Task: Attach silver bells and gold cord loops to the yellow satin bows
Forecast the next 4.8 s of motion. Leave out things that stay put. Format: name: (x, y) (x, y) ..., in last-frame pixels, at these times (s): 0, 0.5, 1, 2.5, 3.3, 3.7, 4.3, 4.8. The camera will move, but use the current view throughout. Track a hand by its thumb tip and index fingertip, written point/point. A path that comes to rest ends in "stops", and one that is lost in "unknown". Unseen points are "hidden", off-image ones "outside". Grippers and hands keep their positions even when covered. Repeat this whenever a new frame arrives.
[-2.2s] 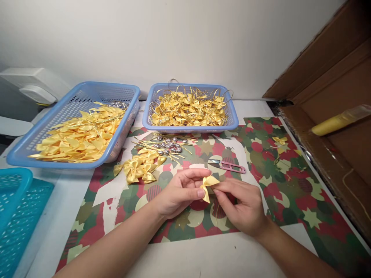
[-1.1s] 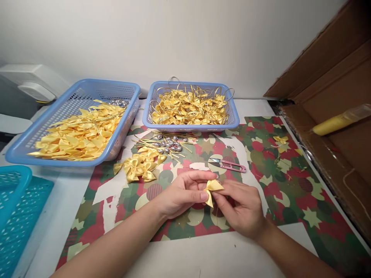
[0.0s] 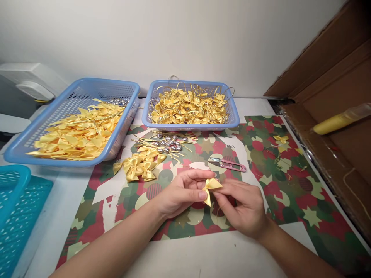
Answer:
yellow satin bow: (210, 188) (209, 184) (208, 185) (209, 183) (213, 186) (213, 187) (212, 186) (213, 203)
needle with thread: hidden hidden hidden (217, 188) hidden hidden hidden (220, 198)
left hand: (208, 197)/(213, 175) (208, 192)/(211, 173) (208, 192)/(211, 172) (209, 189)/(207, 177) (214, 192)/(214, 179) (214, 194)/(215, 179) (212, 190)/(214, 175) (213, 202)/(222, 195)
right hand: (220, 191)/(210, 197) (220, 189)/(210, 194) (220, 189)/(210, 193) (218, 184)/(214, 191) (212, 186)/(213, 193) (211, 187)/(212, 194) (217, 181)/(214, 185) (229, 193)/(220, 202)

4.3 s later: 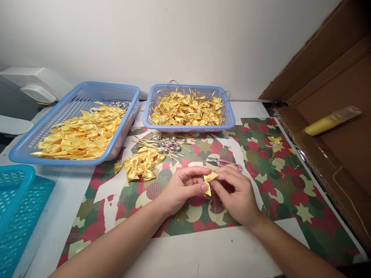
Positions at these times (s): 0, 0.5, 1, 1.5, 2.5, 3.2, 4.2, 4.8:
yellow satin bow: (209, 181) (209, 196) (188, 180) (191, 182) (191, 182) (191, 182) (197, 177) (210, 182)
silver bell: hidden hidden hidden hidden (207, 176) (209, 195) (207, 194) (212, 190)
needle with thread: hidden (216, 194) (221, 191) (215, 177) (212, 182) hidden (217, 192) hidden
left hand: (210, 187)/(211, 174) (210, 198)/(219, 192) (188, 178)/(201, 175) (165, 152)/(167, 150) (209, 173)/(207, 179) (210, 188)/(213, 188) (195, 184)/(191, 186) (206, 182)/(201, 184)
right hand: (214, 179)/(211, 183) (224, 189)/(217, 198) (237, 183)/(230, 187) (217, 178)/(215, 181) (214, 183)/(211, 188) (209, 188)/(208, 194) (227, 190)/(222, 195) (217, 176)/(212, 183)

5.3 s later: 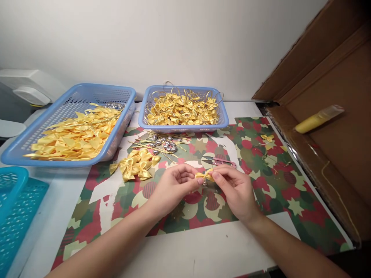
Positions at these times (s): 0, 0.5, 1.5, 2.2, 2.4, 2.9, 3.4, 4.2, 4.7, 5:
yellow satin bow: (205, 176) (205, 177) (205, 180) (205, 181) (205, 181) (205, 181) (205, 181) (204, 182) (206, 183) (208, 184)
left hand: (207, 178)/(199, 176) (205, 179)/(195, 180) (198, 185)/(197, 190) (198, 186)/(196, 192) (197, 186)/(196, 192) (195, 187)/(195, 193) (196, 187)/(196, 194) (198, 187)/(198, 194) (202, 188)/(203, 194) (204, 189)/(205, 196)
right hand: (213, 172)/(209, 179) (211, 182)/(218, 196) (210, 185)/(219, 196) (212, 187)/(218, 202) (212, 186)/(218, 202) (212, 187)/(218, 202) (211, 187)/(216, 202) (211, 186)/(212, 198) stops

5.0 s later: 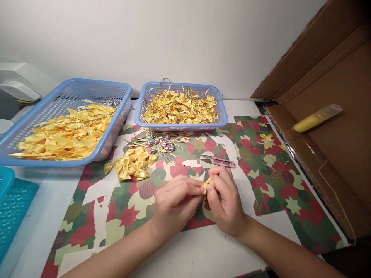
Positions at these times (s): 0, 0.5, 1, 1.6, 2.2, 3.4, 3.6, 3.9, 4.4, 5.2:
yellow satin bow: (206, 184) (203, 181) (207, 182) (200, 175) (196, 171) (191, 168) (193, 170) (194, 174) stops
silver bell: hidden hidden hidden (202, 181) (191, 169) hidden hidden hidden (192, 180) hidden
needle with thread: hidden (204, 195) (234, 176) (273, 152) (241, 153) (235, 153) (227, 160) hidden hidden hidden
left hand: (202, 190)/(204, 197) (192, 186)/(196, 189) (196, 186)/(201, 193) (192, 176)/(201, 175) (193, 171)/(194, 175) (196, 176)/(193, 167) (201, 185)/(196, 169) (201, 187)/(195, 178) (194, 176)/(189, 180) (195, 188)/(191, 182)
right hand: (212, 185)/(210, 198) (207, 198)/(210, 194) (207, 182)/(202, 183) (261, 152)/(259, 160) (235, 152)/(237, 160) (229, 154)/(231, 159) (219, 162)/(220, 164) (197, 183)/(202, 178) (201, 181)/(205, 181) (212, 174)/(210, 168)

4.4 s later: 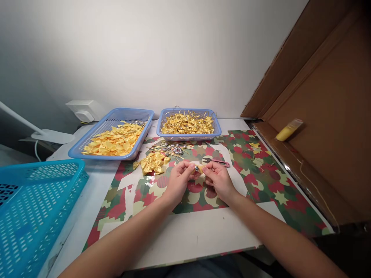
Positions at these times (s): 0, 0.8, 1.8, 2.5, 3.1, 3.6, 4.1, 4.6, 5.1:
yellow satin bow: (198, 169) (197, 167) (199, 190) (199, 187) (194, 188) stops
gold cord: hidden hidden hidden hidden hidden (181, 160) (183, 157) (165, 152) (169, 152)
left hand: (197, 163)/(194, 170) (198, 169)/(195, 168) (197, 189)/(196, 194) (198, 189)/(199, 189) (193, 185)/(193, 189) (171, 164)/(173, 153) (172, 162)/(174, 156) (147, 155)/(153, 164) (155, 157)/(160, 169)
right hand: (202, 166)/(206, 172) (209, 162)/(208, 161) (188, 148)/(188, 148) (188, 149)/(190, 148) (173, 152)/(176, 146) (192, 159)/(192, 163) (196, 163)/(196, 167) (176, 149)/(176, 150) (180, 152)/(178, 145)

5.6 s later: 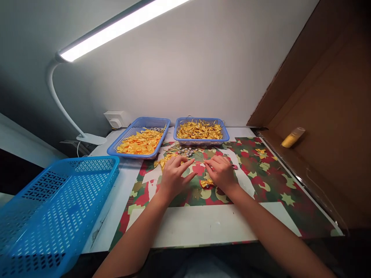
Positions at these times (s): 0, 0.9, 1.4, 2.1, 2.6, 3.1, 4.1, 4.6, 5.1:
gold cord: (198, 162) (197, 162) (198, 169) (200, 175) (202, 178) (203, 180) (203, 179) (205, 179) (208, 179)
left hand: (196, 170)/(195, 161) (189, 163)/(190, 164) (197, 166)/(191, 172) (201, 169)/(195, 175) (201, 172)/(201, 177) (205, 173)/(206, 177) (203, 175)/(201, 181) (203, 176)/(201, 183) (205, 179)/(207, 177)
right hand: (206, 162)/(204, 164) (206, 165)/(202, 165) (202, 170)/(202, 168) (203, 170)/(205, 170) (205, 171)/(205, 170) (206, 170)/(205, 170) (205, 175)/(208, 181) (207, 177)/(209, 186) (209, 179)/(213, 187)

